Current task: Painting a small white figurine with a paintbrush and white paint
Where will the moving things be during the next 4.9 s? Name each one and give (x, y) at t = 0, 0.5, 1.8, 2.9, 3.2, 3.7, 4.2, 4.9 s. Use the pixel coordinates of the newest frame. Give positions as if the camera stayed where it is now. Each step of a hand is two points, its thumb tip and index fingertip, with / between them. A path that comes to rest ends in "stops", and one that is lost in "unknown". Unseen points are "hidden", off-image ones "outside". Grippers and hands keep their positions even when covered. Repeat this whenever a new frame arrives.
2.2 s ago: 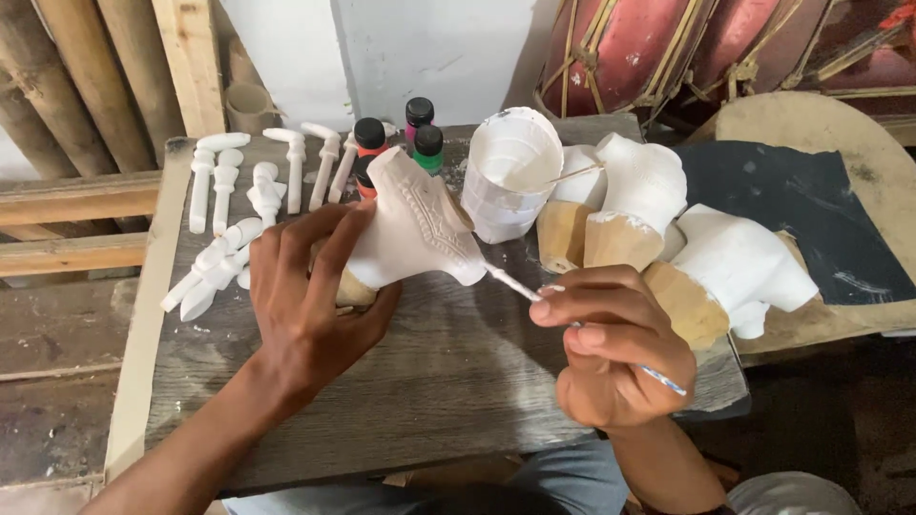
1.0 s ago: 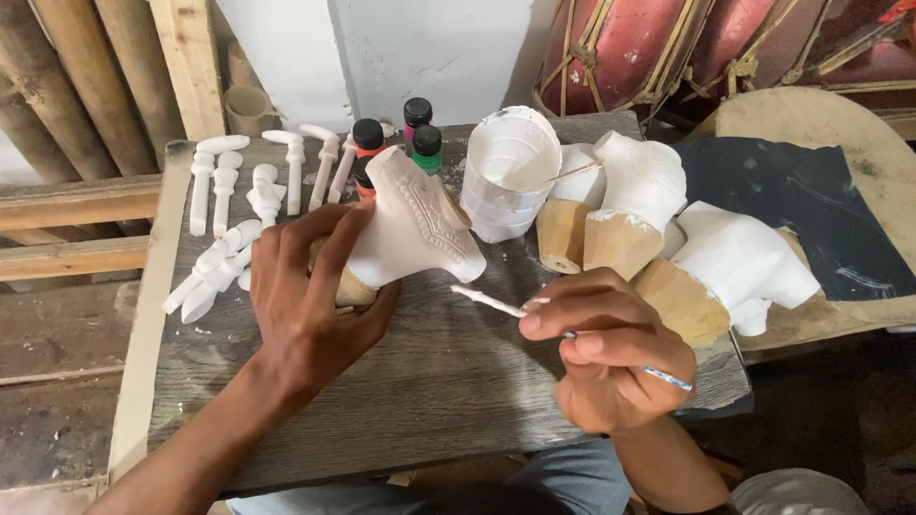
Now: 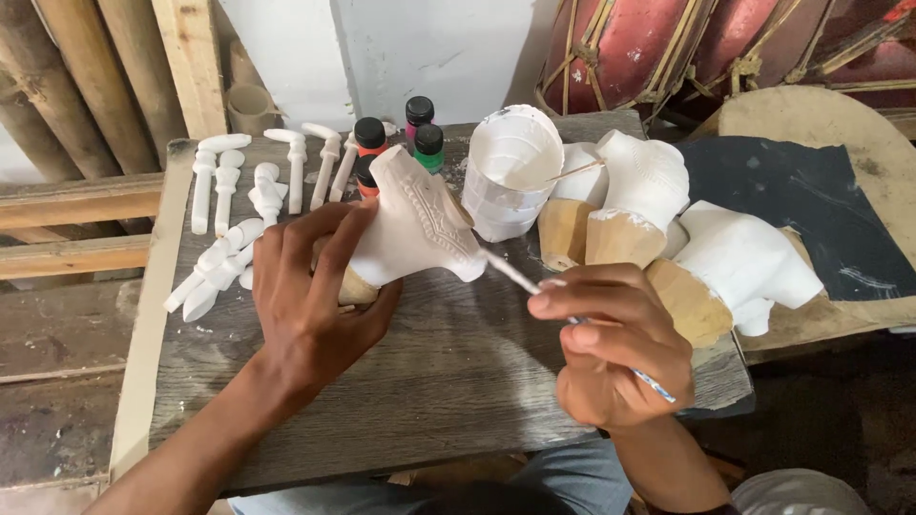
white carved wooden torso figurine: (405, 230) (403, 227) (401, 225) (403, 225) (404, 224) (397, 218) (376, 217) (388, 254)
thin blue and white paintbrush: (577, 323) (539, 367) (568, 356) (552, 347) (545, 346) (514, 365) (600, 227) (519, 191)
left hand: (396, 258)/(364, 210) (394, 263)/(360, 204) (400, 264)/(360, 197) (404, 265)/(366, 196) (403, 262)/(365, 200) (397, 259)/(354, 193) (392, 267)/(323, 192) (383, 253)/(350, 224)
right hand: (579, 344)/(583, 335) (518, 371)/(530, 376) (555, 372)/(573, 369) (539, 353)/(553, 361) (540, 358)/(547, 368) (520, 394)/(512, 375) (604, 218)/(595, 228) (514, 193)/(503, 177)

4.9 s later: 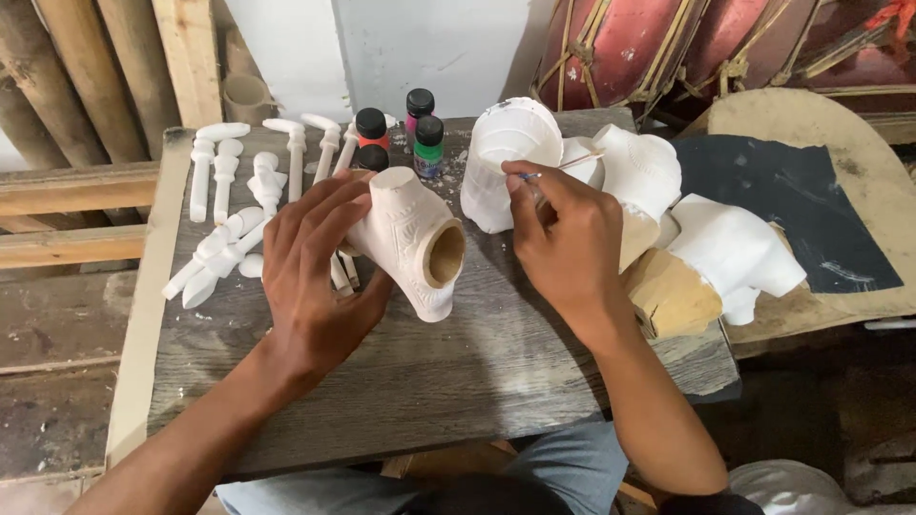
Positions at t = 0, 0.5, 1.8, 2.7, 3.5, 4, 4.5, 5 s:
thin blue and white paintbrush: (524, 179) (611, 182) (612, 255) (604, 235) (546, 167) (635, 176) (528, 172) (541, 167)
left hand: (392, 237)/(363, 206) (407, 241)/(371, 203) (387, 236)/(411, 227) (379, 229)/(402, 220) (390, 231)/(405, 223) (404, 238)/(403, 204) (414, 239)/(404, 208) (405, 238)/(399, 205)
right hand: (520, 181)/(509, 166) (625, 187)/(610, 174) (600, 256)/(629, 249) (586, 222)/(596, 223) (543, 170)/(530, 159) (685, 183)/(668, 176) (524, 176)/(515, 174) (552, 169)/(535, 164)

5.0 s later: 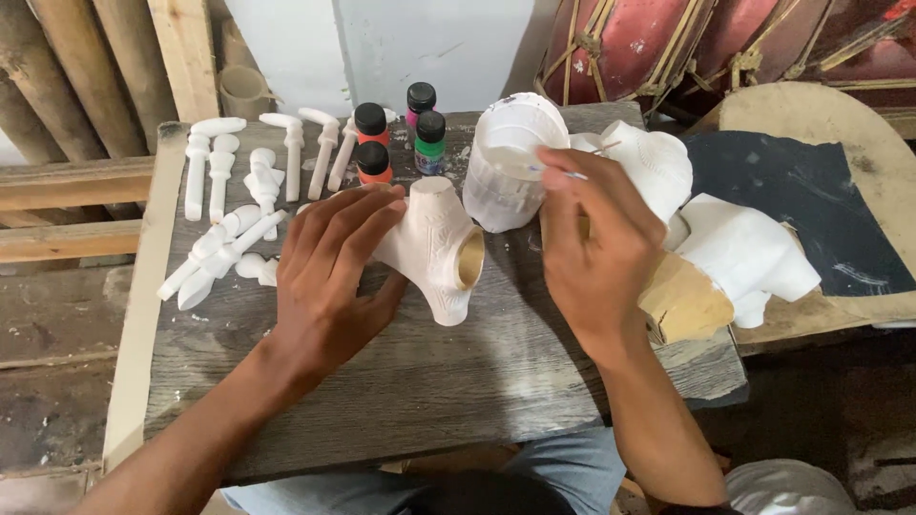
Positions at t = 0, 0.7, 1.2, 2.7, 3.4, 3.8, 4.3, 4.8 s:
white carved wooden torso figurine: (411, 243) (402, 218) (393, 200) (440, 263) (426, 263) (420, 258) (427, 258) (432, 261)
thin blue and white paintbrush: (548, 170) (648, 192) (602, 258) (585, 285) (587, 296) (577, 298) (558, 287) (562, 294)
left hand: (405, 242)/(398, 208) (415, 259)/(371, 187) (396, 243)/(354, 176) (448, 286)/(435, 237) (411, 270)/(442, 249) (405, 258)/(436, 246) (418, 259)/(448, 261) (426, 269)/(441, 268)
right hand: (559, 172)/(542, 166) (680, 204)/(690, 199) (617, 263)/(653, 265) (593, 289)/(629, 295) (599, 301)/(634, 304) (586, 300)/(621, 306) (554, 291)/(590, 295) (557, 296)/(590, 299)

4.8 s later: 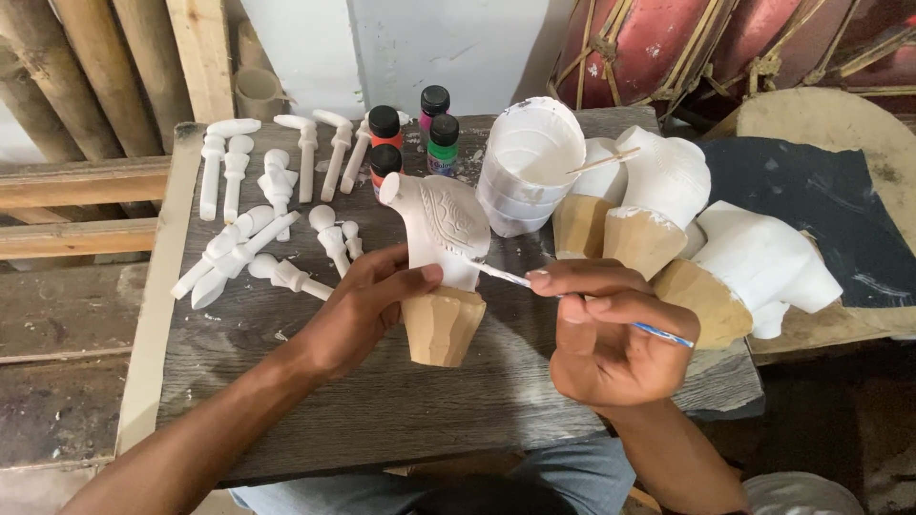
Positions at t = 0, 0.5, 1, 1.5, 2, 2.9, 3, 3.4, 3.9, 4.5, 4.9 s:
thin blue and white paintbrush: (578, 302) (582, 296) (569, 309) (579, 320) (585, 318) (559, 340) (558, 331) (583, 325) (570, 323) (568, 330) (565, 329)
left hand: (438, 273)/(452, 272) (438, 275)/(458, 262) (443, 279)/(461, 259) (446, 281)/(462, 256) (448, 283)/(459, 248) (456, 286)/(456, 240) (454, 285)/(455, 242) (448, 275)/(451, 237) (451, 282)/(456, 242) (450, 284)/(457, 250) (450, 282)/(455, 250)
right hand: (574, 303)/(608, 307) (579, 299)/(608, 307) (570, 315)/(595, 324) (577, 332)/(600, 331) (582, 324)/(597, 325) (549, 344)/(552, 349) (545, 334)/(549, 339) (571, 325)/(578, 331) (556, 318)/(563, 325) (562, 328)/(584, 337) (559, 331)/(587, 340)

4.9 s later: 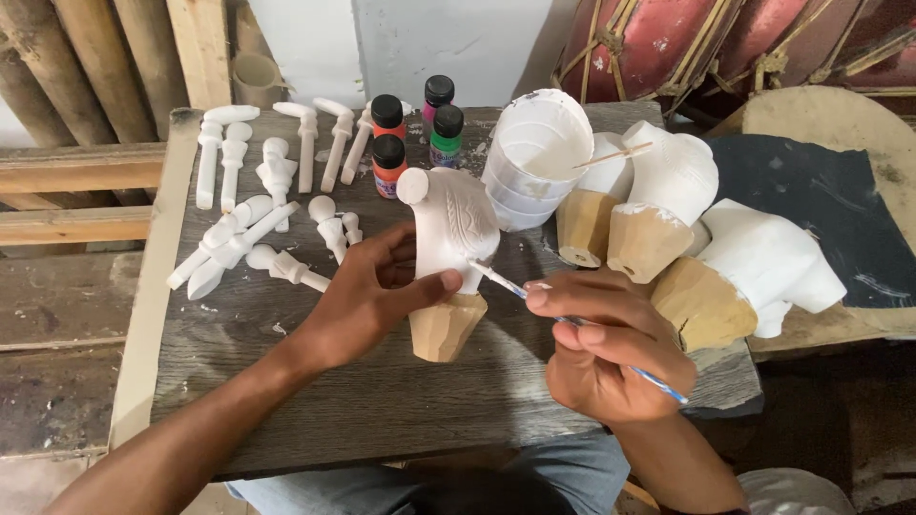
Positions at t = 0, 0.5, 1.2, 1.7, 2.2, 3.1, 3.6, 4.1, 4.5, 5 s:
white carved wooden torso figurine: (452, 260) (451, 263) (451, 261) (448, 257) (444, 254) (436, 252) (435, 252) (439, 255) stops
thin blue and white paintbrush: (577, 328) (574, 322) (569, 321) (563, 335) (561, 328) (582, 306) (581, 302) (583, 307) (586, 325) (578, 326)
left hand: (456, 277)/(460, 245) (458, 284)/(456, 238) (459, 285)/(454, 233) (457, 282)/(448, 233) (452, 273)/(448, 239) (436, 264)/(451, 239) (433, 264)/(455, 240) (441, 270)/(456, 232) (449, 277)/(455, 235) (447, 276)/(453, 232)
right hand: (570, 329)/(600, 339) (566, 328)/(583, 327) (562, 321)/(572, 322) (543, 335)/(565, 337) (546, 331)/(555, 328) (584, 310)/(602, 313) (572, 301)/(601, 310) (576, 304)/(593, 311) (577, 329)/(598, 333) (568, 331)/(574, 327)

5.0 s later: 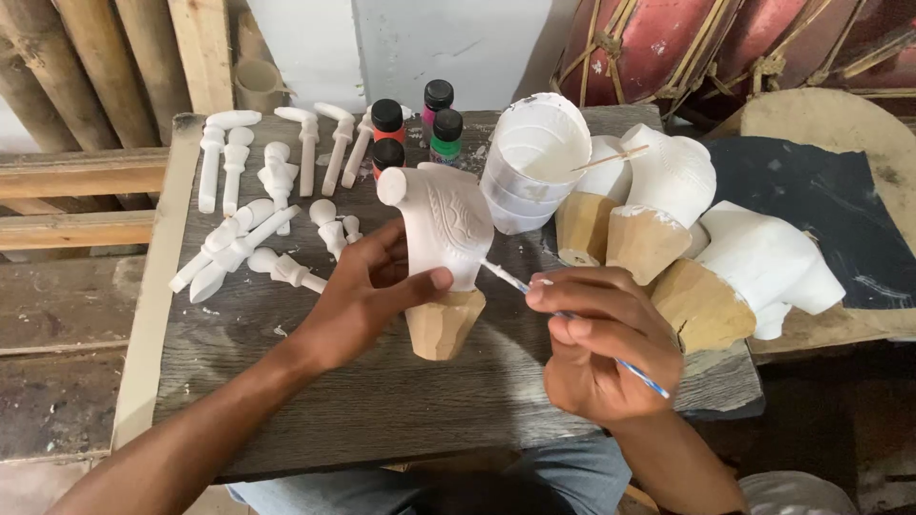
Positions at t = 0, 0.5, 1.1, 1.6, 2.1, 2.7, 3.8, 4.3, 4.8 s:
thin blue and white paintbrush: (575, 326) (566, 340) (565, 338) (584, 321) (587, 311) (589, 315) (591, 345) (571, 360) (573, 349)
left hand: (446, 277)/(453, 235) (447, 279)/(449, 240) (440, 273)/(448, 226) (440, 273)/(451, 232) (430, 264)/(451, 239) (438, 272)/(457, 244) (447, 285)/(457, 249) stops
right hand: (566, 332)/(572, 327) (550, 332)/(565, 338) (548, 337)/(566, 337) (578, 325)/(594, 327) (585, 317)/(613, 323) (587, 319)/(607, 326) (580, 345)/(611, 349) (531, 354)/(570, 369) (560, 357)/(581, 354)

